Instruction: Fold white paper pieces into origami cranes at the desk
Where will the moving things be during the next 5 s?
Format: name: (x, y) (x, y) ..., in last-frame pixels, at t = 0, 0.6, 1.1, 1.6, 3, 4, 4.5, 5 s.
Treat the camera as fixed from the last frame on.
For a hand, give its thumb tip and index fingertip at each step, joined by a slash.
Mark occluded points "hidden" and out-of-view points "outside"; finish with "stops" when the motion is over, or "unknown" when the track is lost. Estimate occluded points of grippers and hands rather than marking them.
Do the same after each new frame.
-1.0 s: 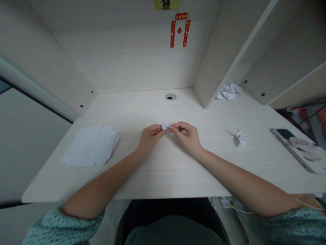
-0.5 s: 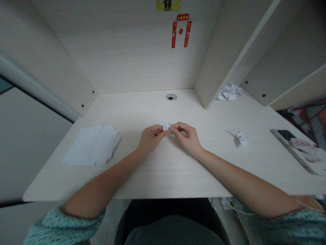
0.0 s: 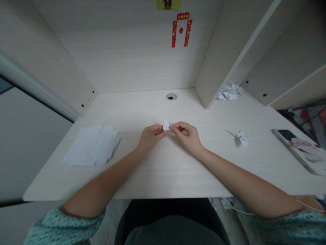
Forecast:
left hand: (171, 132)/(169, 132) (170, 133)/(167, 134) (173, 134)/(172, 138) (168, 127)/(172, 131) (165, 126)/(164, 127) (167, 128)/(166, 129) stops
right hand: (172, 127)/(170, 129) (175, 125)/(172, 127) (175, 126)/(169, 121) (175, 124)/(174, 127) (167, 134)/(167, 132) (168, 132)/(168, 130) stops

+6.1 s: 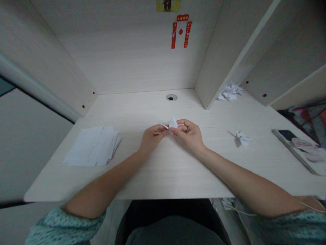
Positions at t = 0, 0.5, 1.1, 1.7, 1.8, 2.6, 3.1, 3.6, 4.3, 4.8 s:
white paper origami crane: (173, 125) (171, 125) (168, 127) (168, 128) (168, 128) (170, 129) (169, 128) (169, 129) (168, 130) (167, 126)

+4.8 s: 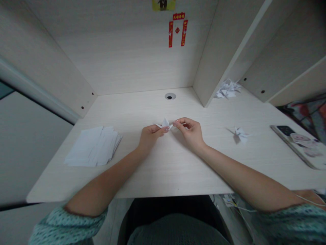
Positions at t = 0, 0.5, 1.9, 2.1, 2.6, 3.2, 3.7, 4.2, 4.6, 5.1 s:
right hand: (174, 122)/(173, 125) (173, 123)/(173, 125) (175, 120)/(172, 119) (173, 123)/(171, 118) (174, 123)/(171, 121) (175, 123)/(171, 122) (173, 122)/(173, 126) (173, 121)/(174, 127) (175, 123)/(173, 119) (172, 124)/(172, 123)

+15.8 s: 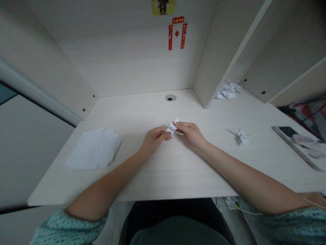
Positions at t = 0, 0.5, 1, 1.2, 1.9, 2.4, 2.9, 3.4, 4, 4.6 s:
left hand: (172, 132)/(171, 135) (171, 133)/(170, 136) (170, 132)/(170, 135) (169, 132)/(169, 135) (168, 132)/(169, 136) (168, 130)/(167, 136) (169, 131)/(167, 140) (161, 124)/(169, 133) (165, 132)/(169, 128) (163, 131)/(168, 132)
right hand: (174, 124)/(174, 130) (176, 122)/(175, 123) (176, 122)/(176, 122) (175, 122)/(177, 129) (172, 126)/(172, 130) (173, 124)/(174, 131) (174, 123)/(176, 132) (176, 125)/(171, 123) (173, 130)/(168, 129) (174, 126)/(171, 125)

